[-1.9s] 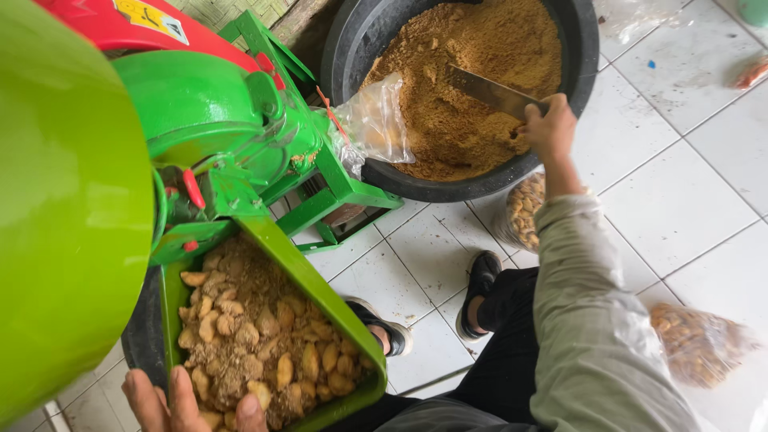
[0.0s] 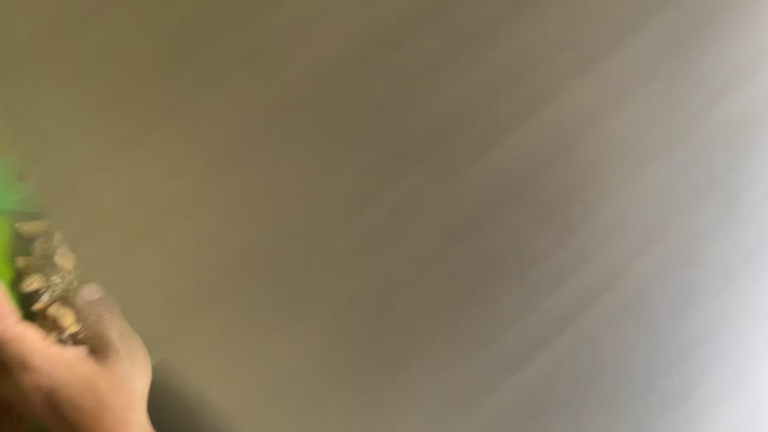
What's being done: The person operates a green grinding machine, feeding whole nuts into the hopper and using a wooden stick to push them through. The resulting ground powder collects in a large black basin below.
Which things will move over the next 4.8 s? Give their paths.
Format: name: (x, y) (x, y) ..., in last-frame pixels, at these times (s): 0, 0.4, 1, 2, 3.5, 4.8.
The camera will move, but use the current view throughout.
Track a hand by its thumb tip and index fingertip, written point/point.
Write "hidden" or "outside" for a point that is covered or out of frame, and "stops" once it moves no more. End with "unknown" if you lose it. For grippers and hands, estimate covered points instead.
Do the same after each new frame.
flat wooden stick: hidden (316, 226) hidden (340, 193) (404, 137) (226, 244)
left hand: (125, 297)/(39, 285) (175, 291)/(88, 274) (78, 300)/(112, 246) (159, 318)/(125, 298) (160, 321)/(120, 304) (166, 321)/(133, 304)

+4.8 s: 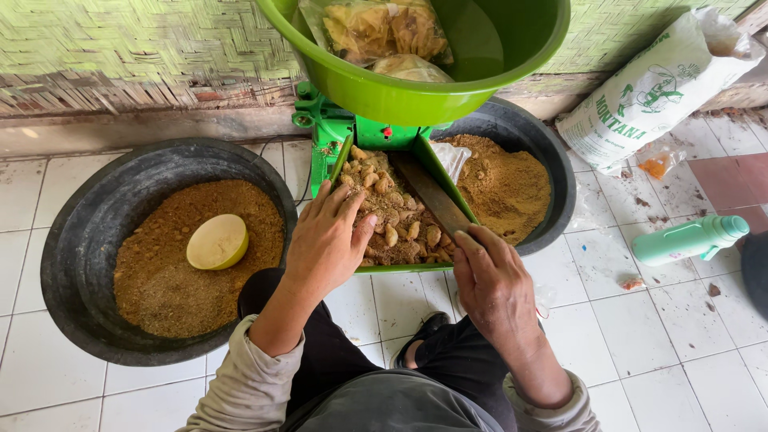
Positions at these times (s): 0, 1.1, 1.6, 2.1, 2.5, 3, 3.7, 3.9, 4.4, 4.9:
flat wooden stick: (439, 203) (467, 216) (513, 248) (470, 213) (479, 220) (458, 204) (440, 191) (445, 196) (482, 218) (477, 204)
left hand: (373, 219)/(356, 192) (392, 165)/(390, 147) (389, 180)/(378, 181) (388, 182)/(377, 177) stops
right hand: (459, 256)/(464, 237) (501, 267)/(506, 252) (566, 304)/(571, 286) (501, 271)/(507, 252) (505, 265)/(511, 245) (482, 260)/(486, 240) (451, 232)/(453, 212) (462, 243)/(464, 221) (521, 273)/(524, 251) (506, 249)/(509, 229)

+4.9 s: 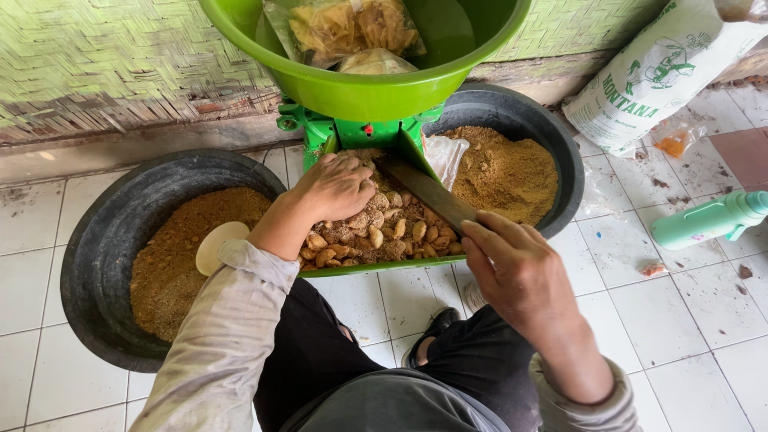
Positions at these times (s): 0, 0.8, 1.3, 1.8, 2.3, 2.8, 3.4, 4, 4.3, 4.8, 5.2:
flat wooden stick: (434, 197) (413, 187) (417, 193) (475, 210) (466, 204) (445, 206) (411, 188) (416, 190) (420, 194) (516, 213) (477, 220)
right hand: (467, 241)/(469, 220) (428, 227)/(429, 210) (435, 244)/(436, 224) (540, 241)/(544, 231) (528, 216)/(533, 206) (490, 253)/(493, 238) (429, 235)/(430, 219) (438, 234)/(441, 214) (450, 240)/(453, 225) (614, 243)/(620, 226) (535, 256)/(541, 242)

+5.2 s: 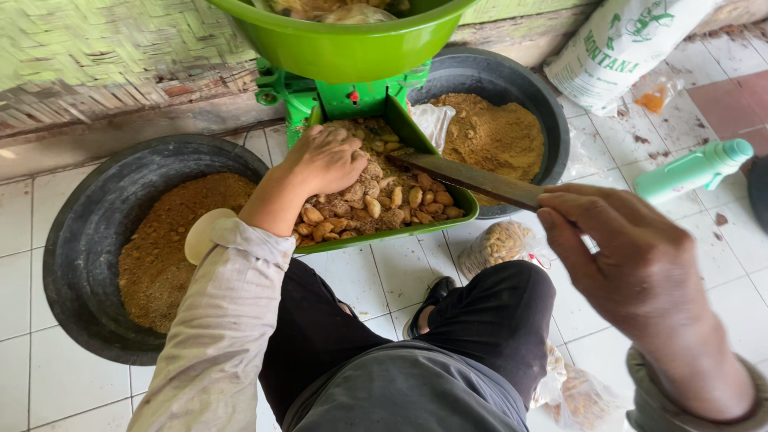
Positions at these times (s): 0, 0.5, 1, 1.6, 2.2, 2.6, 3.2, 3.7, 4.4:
flat wooden stick: (476, 180) (455, 179) (451, 179) (417, 159) (402, 156) (406, 158) (472, 188) (460, 184) (411, 161)
right hand: (537, 213)/(543, 197) (503, 216)/(510, 204) (488, 216)/(493, 201) (450, 217)/(454, 197) (420, 201)/(423, 184) (428, 209)/(431, 188) (545, 235)/(547, 214) (512, 221)/(513, 197) (438, 212)/(439, 194)

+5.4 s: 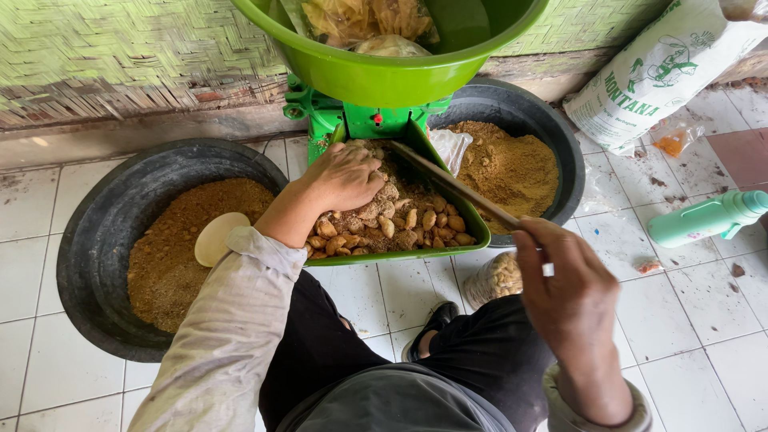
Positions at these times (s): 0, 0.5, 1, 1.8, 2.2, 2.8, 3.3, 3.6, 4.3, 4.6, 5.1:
flat wooden stick: (464, 192) (475, 200) (573, 184) (507, 222) (506, 224) (502, 224) (502, 223) (499, 225) (588, 259) (546, 264) (503, 234)
left hand: (377, 176)/(363, 178) (375, 174)/(362, 173) (373, 173)/(368, 164) (355, 197)/(362, 167) (356, 219)/(352, 207) (367, 232)/(359, 228) (359, 207)/(352, 192) (351, 187)/(350, 167) (363, 151)/(366, 139) (371, 154)/(368, 156) (371, 159)/(367, 156)
right hand: (516, 233)/(524, 224) (547, 238)/(554, 231) (659, 262)/(637, 260) (546, 261)/(530, 256) (543, 262)/(528, 259) (542, 261)/(528, 258) (544, 259)/(528, 255) (542, 259)/(529, 254) (742, 308)/(711, 303) (638, 336)/(650, 313) (565, 292)/(578, 268)

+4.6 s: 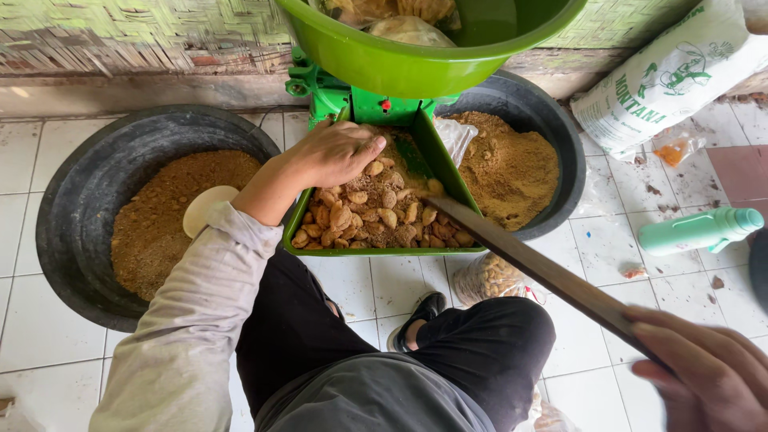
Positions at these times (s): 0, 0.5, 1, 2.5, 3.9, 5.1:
flat wooden stick: (552, 276) (517, 246) (469, 199) (434, 183) (530, 230) (469, 200)
right hand: (640, 358)/(656, 336) (577, 313)/(595, 290) (498, 254)/(510, 232) (447, 240)/(454, 221) (607, 299)/(616, 276) (502, 262)/(509, 244)

